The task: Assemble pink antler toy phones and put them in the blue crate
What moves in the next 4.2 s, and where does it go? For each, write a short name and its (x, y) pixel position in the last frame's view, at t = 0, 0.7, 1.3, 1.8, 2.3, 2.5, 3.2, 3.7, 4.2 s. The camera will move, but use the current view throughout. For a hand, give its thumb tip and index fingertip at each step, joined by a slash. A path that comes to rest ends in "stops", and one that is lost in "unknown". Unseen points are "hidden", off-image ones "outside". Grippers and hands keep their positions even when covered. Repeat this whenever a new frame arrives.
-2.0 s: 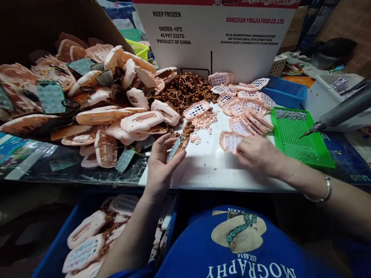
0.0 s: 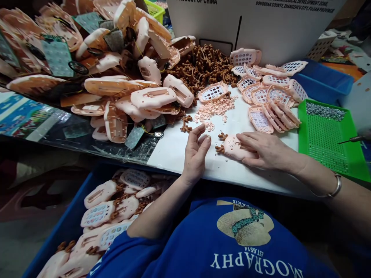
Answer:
pink toy phone body with brown antlers: (237, 148) (243, 146) (254, 161) (262, 164) (268, 165) (272, 159) (275, 160) (277, 160) (260, 162)
left hand: (209, 138)/(205, 127) (218, 150)/(214, 136) (256, 173)/(257, 154) (259, 173)/(264, 162) (261, 170)/(262, 162) (269, 166)/(266, 154) (273, 174)/(278, 159) (270, 171)/(277, 159) (249, 163)/(253, 152)
right hand: (242, 157)/(237, 141) (247, 158)/(244, 138) (264, 164)/(260, 150) (268, 163)/(262, 157) (273, 164)/(270, 154) (279, 160)/(273, 149) (273, 164)/(279, 157) (277, 160)/(279, 159) (280, 168)/(287, 148)

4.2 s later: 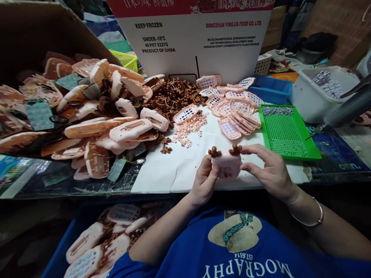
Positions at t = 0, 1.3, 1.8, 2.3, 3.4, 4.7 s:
pink toy phone body with brown antlers: (226, 165) (249, 171) (255, 166) (255, 167) stops
gray electric screwdriver: (348, 110) hidden (341, 76) (331, 81) (330, 107) hidden
left hand: (218, 168)/(222, 159) (254, 157)/(255, 157) (262, 155)/(254, 151) stops

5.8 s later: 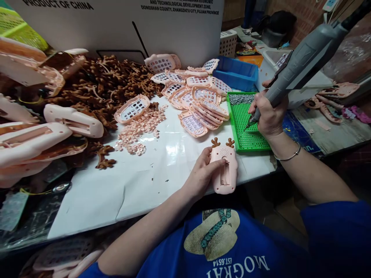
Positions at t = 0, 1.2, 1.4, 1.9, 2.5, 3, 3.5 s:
pink toy phone body with brown antlers: (224, 169) (224, 171) (224, 172) (234, 205) (211, 156) stops
gray electric screwdriver: (297, 66) (282, 88) (314, 69) (306, 68) (311, 59) (299, 108) hidden
left hand: (227, 159)/(222, 149) (228, 160)/(223, 153) (228, 162)/(223, 155) (236, 212)/(243, 192) (217, 159)/(214, 146) (214, 158)/(212, 145) (217, 155)/(213, 145)
right hand: (255, 94)/(263, 87) (215, 137)/(221, 125) (240, 118)/(245, 97) (261, 93)/(269, 85) (265, 91)/(274, 84) (233, 146)/(243, 119) unknown

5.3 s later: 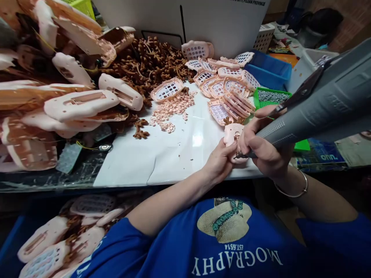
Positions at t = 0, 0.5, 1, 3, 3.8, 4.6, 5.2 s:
pink toy phone body with brown antlers: (234, 141) (237, 143) (214, 152) hidden hidden hidden hidden
gray electric screwdriver: hidden (347, 92) (322, 109) stops
pink toy phone back shell: (81, 104) (81, 104) (81, 104) (81, 104) (34, 70) outside outside
left hand: (242, 145)/(238, 134) (244, 144)/(236, 138) (205, 147)/(209, 143) unknown

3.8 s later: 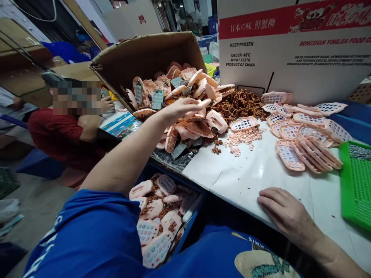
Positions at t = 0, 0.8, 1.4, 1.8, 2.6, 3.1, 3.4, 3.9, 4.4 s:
pink toy phone back shell: (196, 107) (179, 85) (192, 102) (183, 97) (170, 94) (177, 102) (186, 111) (264, 175) (278, 182)
green and brown circuit board: hidden hidden (204, 127) (200, 123) (192, 118) (203, 140) (201, 140) (257, 203) (269, 216)
small round black speaker: hidden hidden (203, 139) (203, 134) (199, 132) (211, 132) (220, 138) (293, 214) hidden
left hand: (204, 108)/(203, 107) (167, 70)/(185, 70) (181, 91)/(197, 88) (167, 85)/(189, 82) (154, 86)/(176, 83) (165, 94)/(180, 92) (177, 101)/(191, 99) (278, 165)/(277, 178) (285, 172)/(276, 177)
right hand: (267, 204)/(258, 200) (255, 177)/(249, 173) (208, 136)/(210, 133) (201, 136)/(201, 134) (194, 136)/(199, 130) (205, 136)/(206, 134) (209, 144)/(215, 140) (289, 218)/(286, 211) (307, 222)/(299, 212)

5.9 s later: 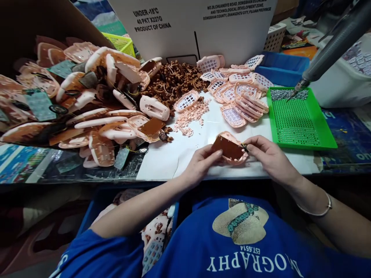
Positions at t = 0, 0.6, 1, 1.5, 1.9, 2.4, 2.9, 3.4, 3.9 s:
green and brown circuit board: (228, 148) (219, 131) (216, 139) (221, 140) (239, 139) (256, 143) (259, 142) (258, 144) (258, 155)
small round black speaker: (243, 147) (238, 156) stops
left hand: (223, 151)/(225, 151) (216, 130)/(219, 130) (212, 139)/(214, 141) (217, 138)/(211, 146) (238, 143)/(233, 148) (237, 144)/(241, 141) (238, 155)/(237, 155) (237, 156)/(237, 156) (235, 155)/(234, 158)
right hand: (245, 146)/(243, 145) (240, 157)/(241, 157) (240, 158)/(241, 157) (242, 156)/(238, 153) (231, 155)/(236, 131) (246, 150)/(243, 141) (253, 148)/(253, 150) (253, 150)/(254, 151) (253, 159)/(252, 154)

